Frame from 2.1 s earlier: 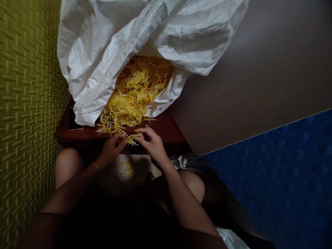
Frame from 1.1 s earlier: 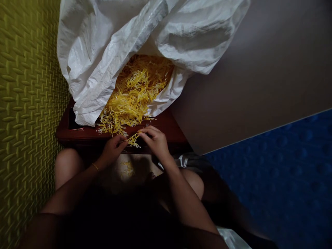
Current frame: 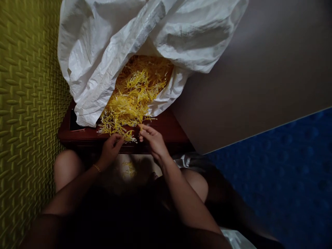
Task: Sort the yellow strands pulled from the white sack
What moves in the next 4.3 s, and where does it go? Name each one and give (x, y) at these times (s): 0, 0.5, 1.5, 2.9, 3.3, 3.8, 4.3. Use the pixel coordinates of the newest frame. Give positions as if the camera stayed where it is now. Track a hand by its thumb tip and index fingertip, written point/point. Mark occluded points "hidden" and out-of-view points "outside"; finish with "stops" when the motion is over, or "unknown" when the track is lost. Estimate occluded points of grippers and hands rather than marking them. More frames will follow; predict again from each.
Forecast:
small bunch of yellow strands: (129, 137) (132, 139) (134, 138) (171, 122) (149, 143) (150, 163) hidden
tangled bunch of yellow strands: hidden hidden hidden (120, 132) (120, 132) (125, 137) (125, 139)
left hand: (123, 139)/(122, 141) (126, 141)/(126, 143) (127, 142)/(127, 143) (122, 138)/(120, 142) (126, 142)/(126, 142) (123, 138)/(124, 136) (135, 162)/(143, 162)
right hand: (143, 131)/(141, 126) (134, 135)/(133, 136) (130, 139)/(131, 141) (165, 121)/(163, 123) (145, 143)/(143, 143) (154, 164)/(148, 162) (132, 139)/(126, 146)

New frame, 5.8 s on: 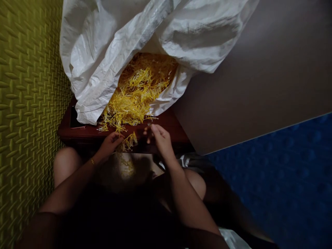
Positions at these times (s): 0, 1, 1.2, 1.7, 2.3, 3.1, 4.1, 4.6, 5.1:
left hand: (125, 138)/(123, 138) (127, 141)/(122, 140) (126, 141)/(123, 140) (128, 142)/(124, 142) (126, 138)/(124, 133) (125, 141)/(121, 141) (126, 141)/(124, 142) (129, 143)/(127, 145) (125, 140)/(124, 143)
right hand: (148, 128)/(141, 132) (156, 123)/(150, 126) (138, 132)/(133, 137) (137, 134)/(135, 138) (154, 160)/(152, 158) (133, 133)/(133, 135) (147, 128)/(145, 128) (129, 141)/(128, 142) (137, 136)/(135, 137)

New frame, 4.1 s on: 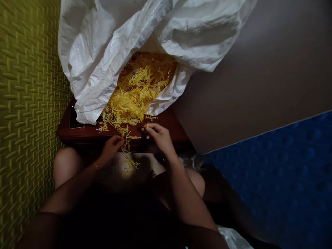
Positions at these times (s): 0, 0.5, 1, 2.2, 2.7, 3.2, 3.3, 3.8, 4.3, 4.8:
left hand: (126, 140)/(124, 142) (128, 142)/(126, 145) (124, 139)/(123, 142) (124, 137)/(125, 138) (129, 145)/(129, 146) (123, 142)/(124, 145) (125, 142)/(125, 145) (124, 143)/(128, 143) (123, 142)/(128, 139) (120, 140)/(124, 136)
right hand: (146, 127)/(145, 127) (129, 140)/(128, 142) (137, 135)/(134, 136) (153, 154)/(154, 154) (136, 130)/(130, 127) (126, 140)/(122, 136) (126, 140)/(123, 140) (160, 121)/(158, 119) (135, 134)/(130, 138) (135, 143)/(126, 141)

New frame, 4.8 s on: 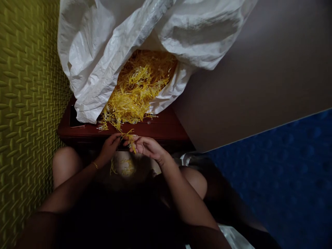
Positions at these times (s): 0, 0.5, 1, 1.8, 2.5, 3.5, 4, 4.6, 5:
tangled bunch of yellow strands: (129, 139) (128, 136) (131, 136) (129, 138) (130, 142) (130, 139) (134, 139) (121, 140) (128, 141)
left hand: (121, 139)/(124, 135) (123, 137)/(124, 140) (123, 139)/(124, 145) (124, 138)/(127, 144) (127, 140)/(128, 146) (125, 138)/(127, 145) (123, 138)/(125, 144) (121, 137)/(122, 144) (128, 141)/(130, 147)
right hand: (135, 142)/(127, 140) (130, 135)/(126, 138) (133, 136)/(133, 139) (152, 147)/(152, 149) (130, 135)/(127, 136) (140, 134)/(133, 138) (142, 138)/(139, 135) (173, 134)/(170, 131) (143, 146)/(141, 148)

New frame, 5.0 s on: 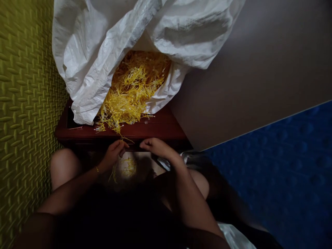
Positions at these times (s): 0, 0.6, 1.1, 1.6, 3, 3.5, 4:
small bunch of yellow strands: hidden hidden (114, 160) (127, 138) (124, 143) (153, 128) hidden
left hand: (125, 142)/(127, 147) (119, 139)/(121, 141) (112, 133)/(116, 134) (123, 143)/(126, 140) (122, 146)/(123, 148) (122, 146)/(123, 151) (109, 158)/(110, 161)
right hand: (140, 147)/(139, 148) (123, 143)/(125, 146) (118, 163)/(118, 167) (127, 141)/(127, 144) (125, 144)/(120, 139) (154, 128)/(150, 126) (146, 148)/(144, 150)

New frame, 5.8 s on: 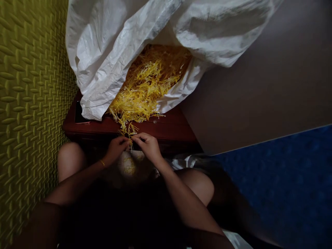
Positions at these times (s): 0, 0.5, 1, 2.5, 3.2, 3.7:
small bunch of yellow strands: (130, 136) (132, 135) (132, 136) (129, 143) (127, 133) (133, 144)
left hand: (130, 142)/(131, 144) (133, 141)/(131, 144) (134, 142)/(132, 146) (129, 140)/(127, 140) (132, 143)/(130, 143) (136, 155)/(134, 155)
right hand: (134, 137)/(131, 140) (134, 137)/(134, 140) (143, 132)/(143, 135) (129, 147)/(129, 152) (152, 162)/(149, 162) (146, 139)/(144, 143)

